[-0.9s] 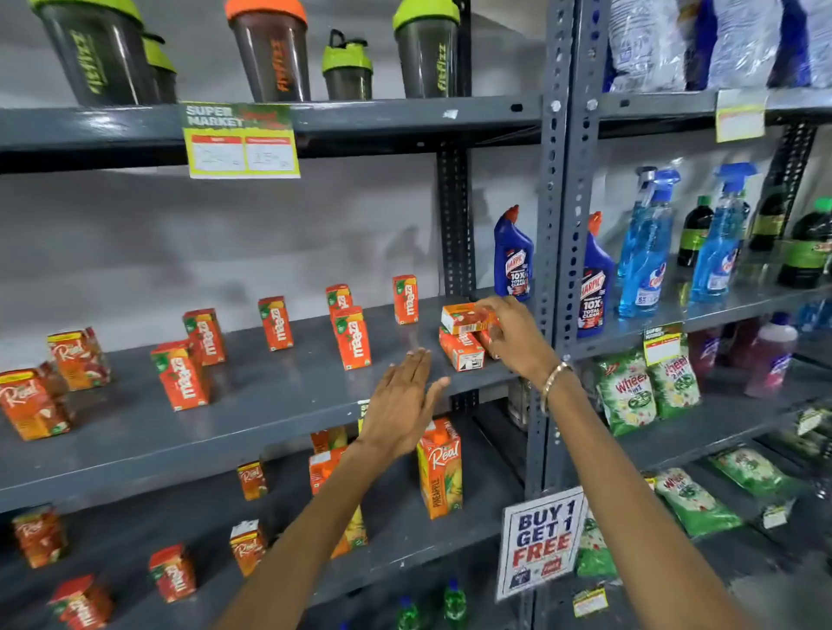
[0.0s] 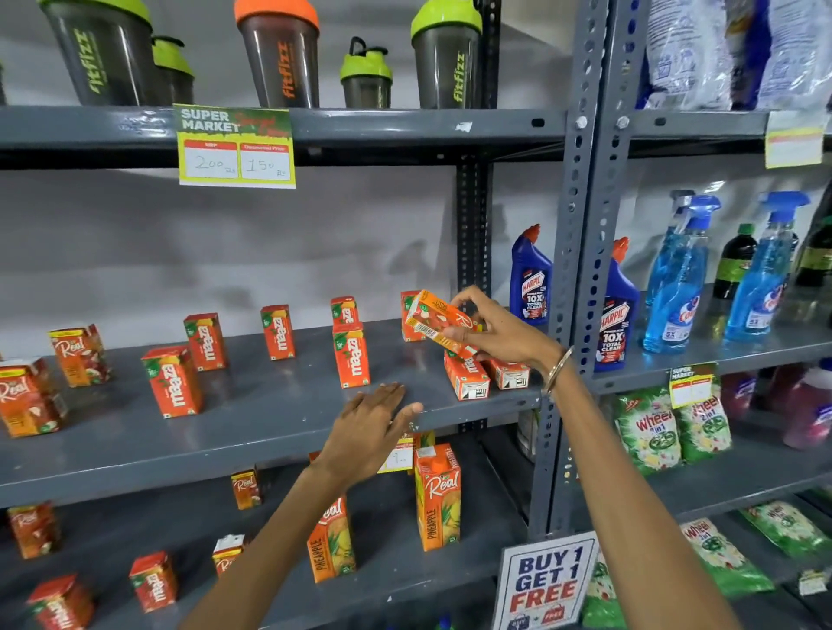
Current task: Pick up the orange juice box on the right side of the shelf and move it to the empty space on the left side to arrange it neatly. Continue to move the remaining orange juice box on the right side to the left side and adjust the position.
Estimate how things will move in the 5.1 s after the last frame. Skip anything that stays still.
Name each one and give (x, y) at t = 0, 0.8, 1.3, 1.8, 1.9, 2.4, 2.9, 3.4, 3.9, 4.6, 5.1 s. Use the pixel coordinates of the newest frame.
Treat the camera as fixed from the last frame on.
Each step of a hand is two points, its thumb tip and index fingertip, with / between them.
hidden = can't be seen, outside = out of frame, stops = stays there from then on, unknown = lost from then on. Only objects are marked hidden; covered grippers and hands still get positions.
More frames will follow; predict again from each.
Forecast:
small orange Real juice box: (442, 323) (227, 385) outside outside outside outside stops
small orange Maaza juice box: (465, 373) (465, 373) (465, 373) (465, 373) (465, 373) (465, 373) (465, 373) (459, 366) (335, 369) (265, 367) (265, 367)
left hand: (413, 408)/(403, 388) (176, 467)/(175, 439) outside outside outside outside (292, 445)/(282, 423) (325, 434)/(309, 405) (260, 445)/(246, 417) (254, 453)/(236, 416) (384, 437)/(364, 410)
right hand: (445, 332)/(453, 313) (209, 377)/(227, 341) outside outside outside outside (392, 388)/(382, 385) (431, 371)/(458, 370) (304, 387)/(347, 356) (228, 390)/(288, 361) (455, 364)/(469, 355)

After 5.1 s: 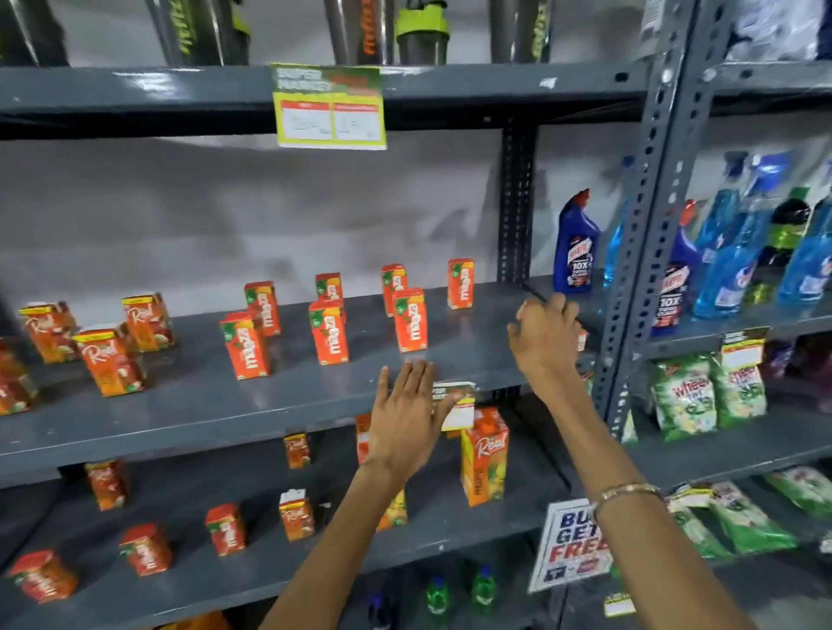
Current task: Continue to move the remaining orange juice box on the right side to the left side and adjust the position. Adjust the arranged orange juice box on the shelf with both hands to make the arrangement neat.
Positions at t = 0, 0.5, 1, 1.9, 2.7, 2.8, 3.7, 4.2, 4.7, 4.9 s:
small orange Maaza juice box: (567, 329) (524, 325) (481, 303) (464, 313) (471, 313) stops
left hand: (455, 395)/(428, 372) (487, 381)/(451, 353) (489, 381)/(452, 354) (479, 285)/(496, 303) (477, 316)/(471, 306) (439, 326)/(430, 310) (296, 310)/(347, 321) (303, 329)/(325, 324) (0, 383)/(17, 356) outside
right hand: (516, 328)/(529, 319) (536, 337)/(552, 318) (481, 320)/(514, 294) (486, 324)/(480, 311) (499, 328)/(515, 288) (472, 337)/(476, 295) (325, 341)/(325, 333) (336, 349)/(363, 306) (71, 390)/(84, 347) outside/(16, 348)

